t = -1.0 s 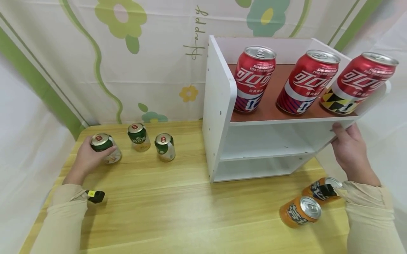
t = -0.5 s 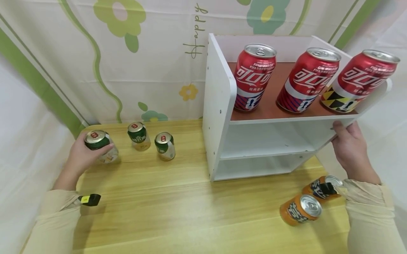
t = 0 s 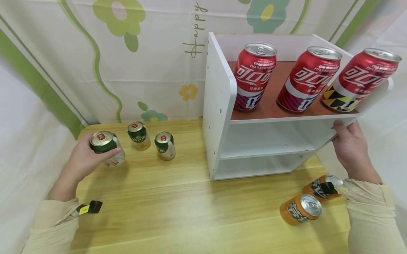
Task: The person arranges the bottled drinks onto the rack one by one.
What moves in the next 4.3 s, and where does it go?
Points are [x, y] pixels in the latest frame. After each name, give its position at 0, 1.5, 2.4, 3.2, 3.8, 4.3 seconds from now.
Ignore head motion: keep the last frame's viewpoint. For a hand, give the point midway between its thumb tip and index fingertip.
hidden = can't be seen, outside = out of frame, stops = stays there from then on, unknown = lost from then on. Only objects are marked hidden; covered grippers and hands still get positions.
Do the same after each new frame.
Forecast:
green and white drink can: [107, 148] [147, 164] [176, 173] [202, 176] [225, 178] [246, 174]
left hand: [108, 143] [154, 161] [184, 174] [211, 177] [234, 180] [256, 178]

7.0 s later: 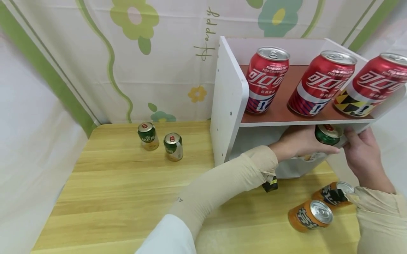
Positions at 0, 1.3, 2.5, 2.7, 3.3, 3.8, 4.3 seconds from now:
left hand: [339, 130] [340, 123] [348, 121] [348, 118] [336, 128] [336, 156] [328, 177]

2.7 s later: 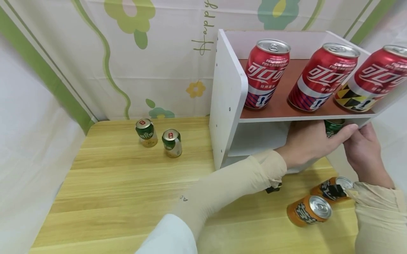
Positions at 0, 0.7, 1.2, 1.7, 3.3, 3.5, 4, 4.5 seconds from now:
left hand: [349, 113] [336, 124] [337, 152] [328, 173] [282, 200] [277, 204] [255, 208] [232, 199]

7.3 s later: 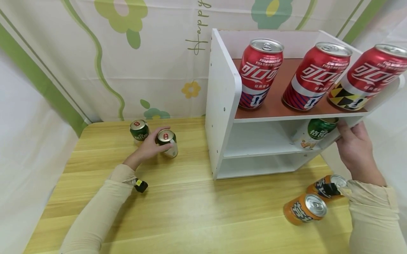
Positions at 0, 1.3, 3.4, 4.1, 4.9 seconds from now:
green and gold drink can: [167, 143] [168, 143] [169, 150] [171, 159] [183, 170]
left hand: [169, 136] [170, 138] [173, 147] [175, 155] [189, 167]

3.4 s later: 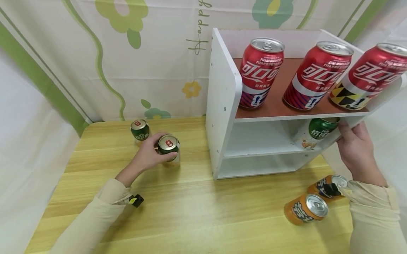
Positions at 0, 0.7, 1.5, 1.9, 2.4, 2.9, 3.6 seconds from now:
green and gold drink can: [169, 150] [171, 158] [183, 169] [190, 173] [201, 175] [214, 177] [238, 174]
left hand: [174, 146] [175, 155] [189, 167] [199, 171] [210, 173] [225, 175] [252, 176]

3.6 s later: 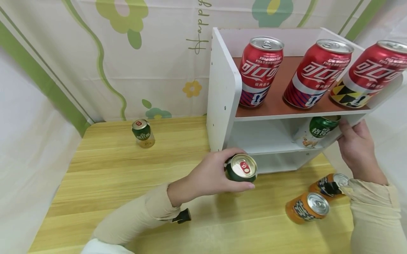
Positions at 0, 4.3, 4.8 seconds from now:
green and gold drink can: [238, 173] [290, 131] [289, 131]
left hand: [252, 175] [305, 113] [304, 112]

